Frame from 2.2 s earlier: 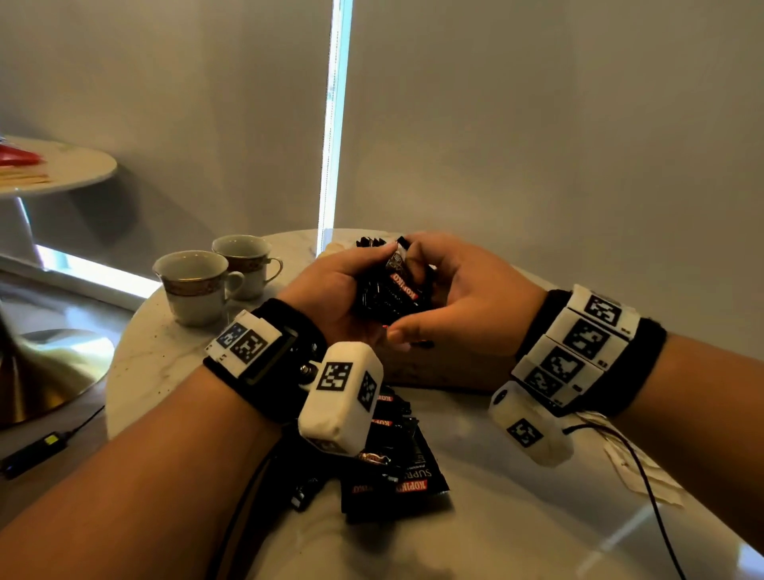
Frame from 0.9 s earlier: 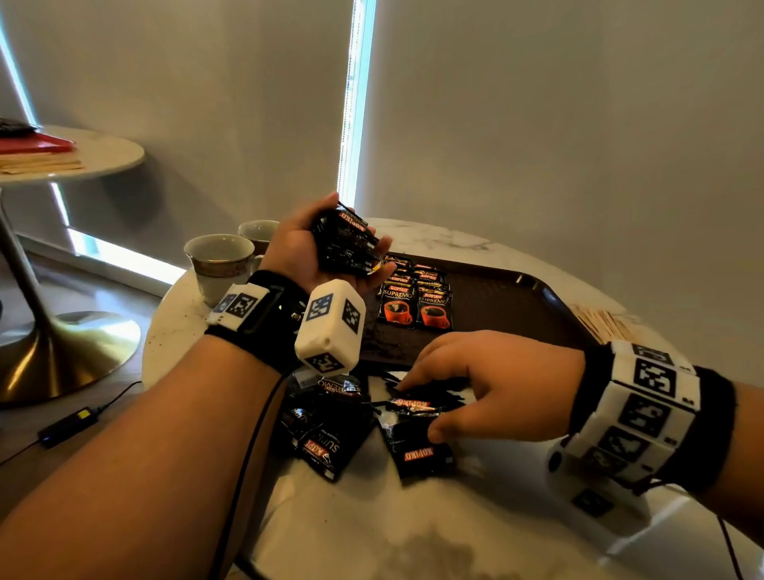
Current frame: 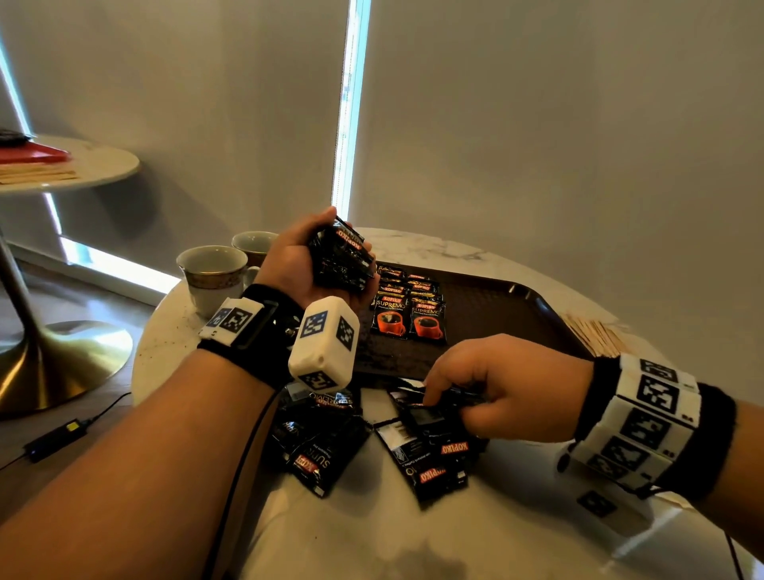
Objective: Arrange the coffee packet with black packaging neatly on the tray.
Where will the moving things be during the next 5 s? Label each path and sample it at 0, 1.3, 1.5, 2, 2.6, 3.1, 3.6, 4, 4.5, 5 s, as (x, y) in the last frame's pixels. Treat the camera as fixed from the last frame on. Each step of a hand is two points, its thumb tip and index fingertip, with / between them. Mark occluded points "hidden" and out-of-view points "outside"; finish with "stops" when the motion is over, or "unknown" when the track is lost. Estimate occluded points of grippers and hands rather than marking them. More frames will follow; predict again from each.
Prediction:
stack of black coffee packets: (341, 257) (370, 272) (377, 268) (389, 274) (425, 291) (421, 283) (401, 292) (389, 287) (392, 298) (388, 294)
black coffee packet: (434, 411) (446, 223) (412, 259) (421, 272) hidden hidden (436, 297) (466, 252) (439, 293) (435, 283)
left hand: (342, 212)/(363, 231) (383, 237)/(397, 250) (384, 224)/(408, 243) (400, 246)/(424, 258) (416, 258)/(455, 283) (420, 267)/(425, 238) (415, 271)/(432, 271) (405, 272)/(417, 270) (425, 301)/(430, 278) (418, 296)/(424, 271)
right hand: (463, 414)/(418, 403) (462, 228)/(461, 226) (407, 262)/(395, 256) (388, 321)/(411, 260) (423, 334)/(449, 280) (447, 296)/(446, 277) (446, 340)/(428, 295) (461, 251)/(450, 243) (452, 253)/(445, 266) (457, 240)/(463, 250)

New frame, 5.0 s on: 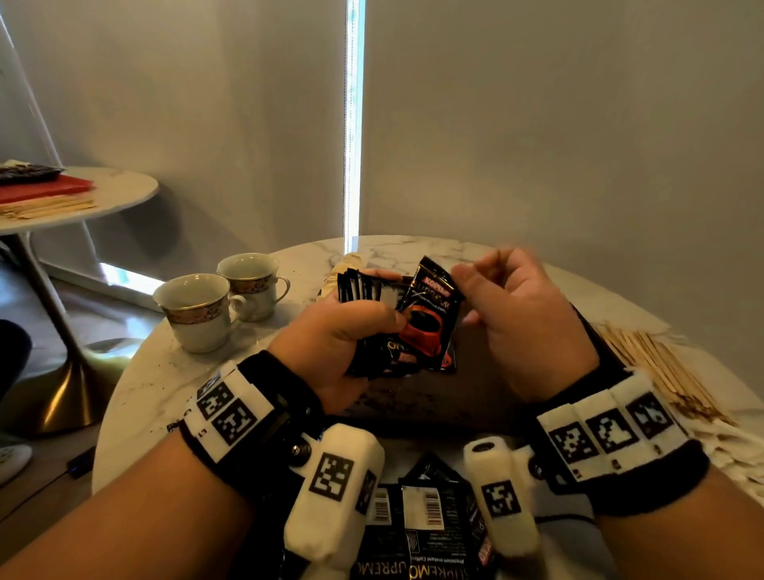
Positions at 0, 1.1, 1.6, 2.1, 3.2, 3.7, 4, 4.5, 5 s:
stack of black coffee packets: (374, 325) (253, 264) (264, 266) (271, 274) (289, 293) (288, 294) (285, 294) (279, 284) (279, 284)
black coffee packet: (427, 311) (345, 278) (313, 311) (312, 319) (268, 317) stops
black coffee packet: hidden hidden hidden hidden (264, 256) (291, 273) (281, 272) (339, 287) (335, 315)
left hand: (405, 331)/(420, 294) (248, 218)/(291, 246) (242, 217)/(295, 247) (251, 222)/(296, 250) (286, 251)/(314, 267) (301, 277)/(328, 268) (300, 276)/(325, 268) (276, 244)/(302, 254) (273, 241)/(303, 254)
right hand: (449, 259)/(460, 269) (360, 315)/(359, 275) (332, 337)/(327, 307) (330, 340)/(331, 308) (317, 259)/(309, 262) (315, 248)/(318, 237) (298, 302)/(306, 271) (354, 310)/(356, 286) (354, 335)/(349, 312)

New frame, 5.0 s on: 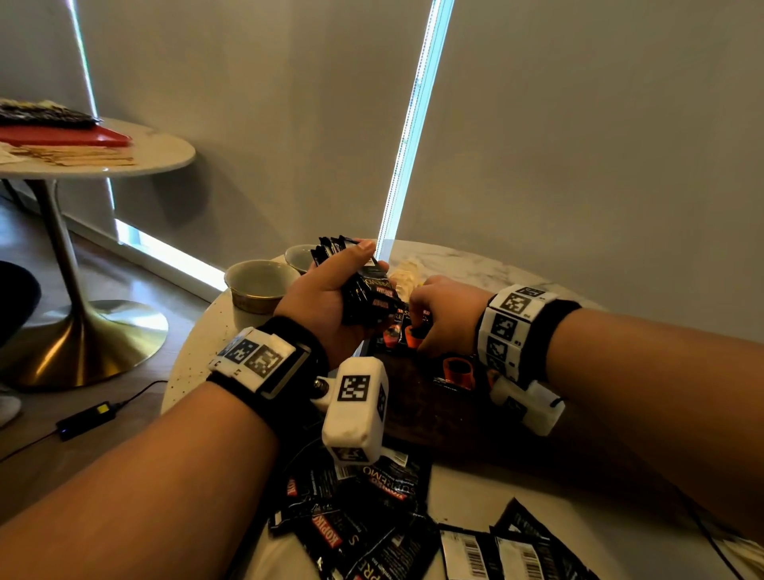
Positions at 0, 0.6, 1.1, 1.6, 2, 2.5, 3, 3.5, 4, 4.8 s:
stack of black coffee packets: (361, 287) (370, 288) (370, 294) (376, 295) (377, 288) (371, 291) (366, 294) (371, 298) (371, 300) (372, 292)
black coffee packet: hidden hidden hidden hidden hidden (385, 279) (411, 269) (416, 289) (408, 293) (420, 278)
left hand: (372, 243)/(385, 257) (361, 232)/(393, 269) (366, 237)/(401, 275) (359, 230)/(396, 270) (371, 261)/(396, 271) (375, 281)/(391, 277) (373, 274)/(390, 279) (399, 275)/(414, 279) (399, 296)/(410, 280) (386, 251)/(396, 269)
right hand: (417, 350)/(413, 325) (411, 293)/(415, 279) (388, 307)/(382, 278) (388, 313)/(385, 278) (403, 303)/(394, 279) (408, 305)/(386, 279) (426, 271)/(417, 266) (434, 261)/(432, 260) (430, 265)/(425, 263) (412, 310)/(420, 268)

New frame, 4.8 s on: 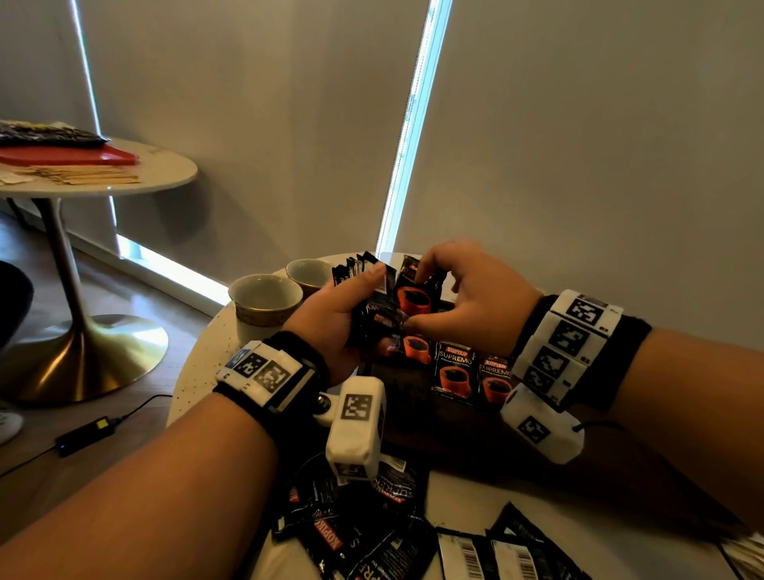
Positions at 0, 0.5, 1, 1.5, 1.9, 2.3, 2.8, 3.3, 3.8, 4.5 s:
stack of black coffee packets: (370, 304) (355, 282) (352, 283) (353, 285) (355, 286) (356, 288) (367, 300) (366, 303) (366, 305) (357, 294)
black coffee packet: (415, 291) (403, 337) (396, 340) (392, 343) (394, 345) (393, 352) stops
black coffee packet: hidden hidden hidden hidden hidden hidden hidden (407, 266) (402, 264) (430, 309)
left hand: (383, 265)/(393, 282) (336, 237)/(381, 271) (334, 236)/(383, 272) (334, 236)/(382, 273) (335, 238)/(378, 275) (340, 240)/(382, 278) (366, 267)/(379, 276) (388, 280)/(376, 270) (381, 285)/(381, 280) (364, 263)/(383, 277)
right hand: (408, 321)/(415, 280) (404, 359)/(401, 321) (393, 368)/(390, 333) (388, 372)/(386, 338) (384, 366)/(388, 334) (397, 354)/(396, 327) (385, 332)/(374, 275) (433, 244)/(428, 274) (389, 301)/(410, 268) (423, 339)/(425, 298)

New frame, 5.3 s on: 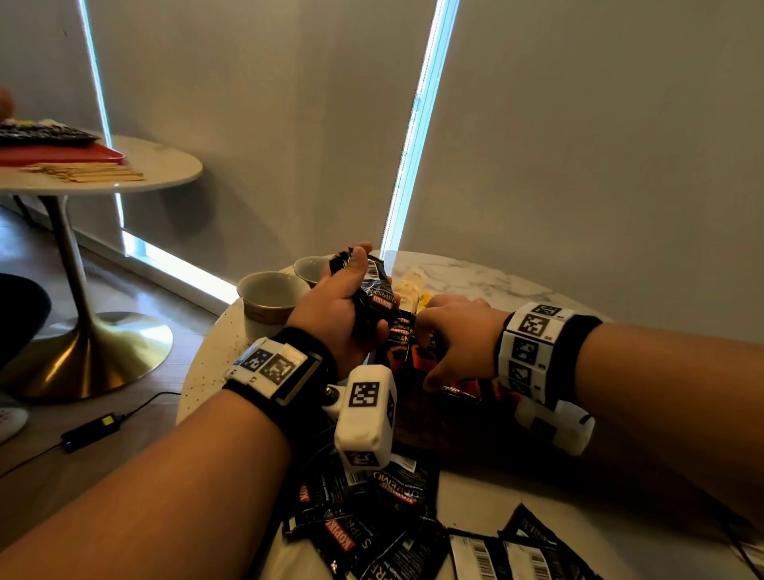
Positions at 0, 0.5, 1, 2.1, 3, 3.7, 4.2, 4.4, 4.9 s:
stack of black coffee packets: (369, 293) (368, 298) (362, 296) (362, 297) (363, 296) (375, 301) (371, 307) stops
black coffee packet: (427, 352) (423, 355) (409, 355) (430, 365) (419, 356) (424, 360) stops
black coffee packet: hidden hidden hidden hidden hidden hidden (398, 283) (409, 277) (412, 292)
left hand: (357, 247)/(372, 249) (363, 269)/(376, 257) (357, 267)/(372, 255) (357, 267)/(371, 254) (357, 266)/(371, 254) (369, 278)/(382, 260) (376, 269)/(389, 263) (373, 281)/(380, 264) (396, 295)/(403, 287)
right hand: (418, 386)/(420, 347) (416, 380)/(423, 340) (390, 370)/(382, 342) (414, 396)/(433, 352) (417, 378)/(410, 339) (412, 343)/(417, 303) (422, 285)/(405, 278) (432, 275)/(417, 277) (400, 296)/(419, 266)

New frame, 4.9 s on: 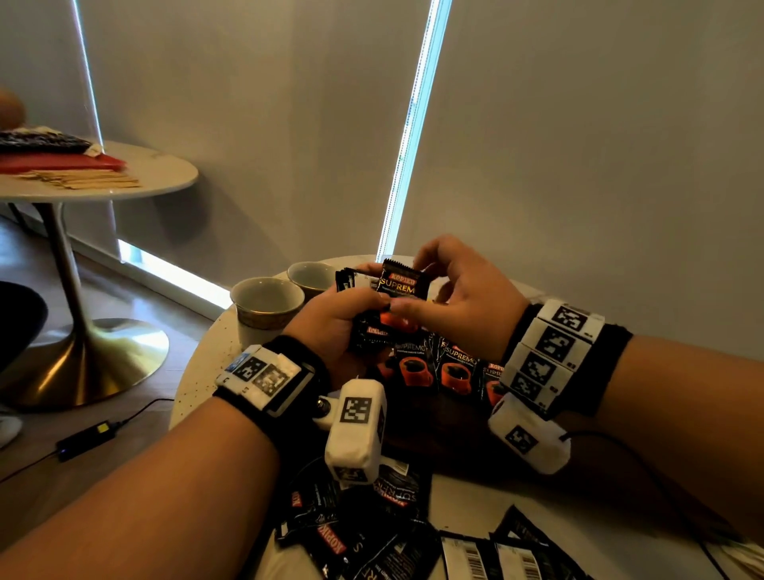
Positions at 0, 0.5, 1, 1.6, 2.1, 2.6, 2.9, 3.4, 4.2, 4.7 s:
stack of black coffee packets: (364, 313) (358, 298) (355, 296) (356, 300) (367, 304) (364, 314) (366, 315) (364, 311) (360, 305) (359, 305)
black coffee packet: (402, 297) (422, 310) (389, 359) (393, 356) (390, 371) stops
black coffee packet: hidden hidden hidden hidden (374, 301) (402, 284) (423, 279) (406, 297) (429, 343) (419, 372)
left hand: (388, 299)/(395, 291) (366, 272)/(371, 260) (360, 265)/(365, 256) (361, 252)/(373, 271) (364, 281)/(376, 264) (377, 271)/(390, 281) (386, 290)/(385, 262) (385, 302)/(393, 263) (366, 270)/(370, 258) (367, 270)/(369, 258)
right hand: (391, 301)/(410, 270) (412, 337)/(420, 299) (377, 387)/(378, 341) (379, 376)/(381, 329) (399, 330)/(392, 280) (416, 286)/(401, 283) (444, 251)/(432, 248) (409, 283)/(421, 256) (428, 374)/(424, 321) (415, 409)/(405, 344)

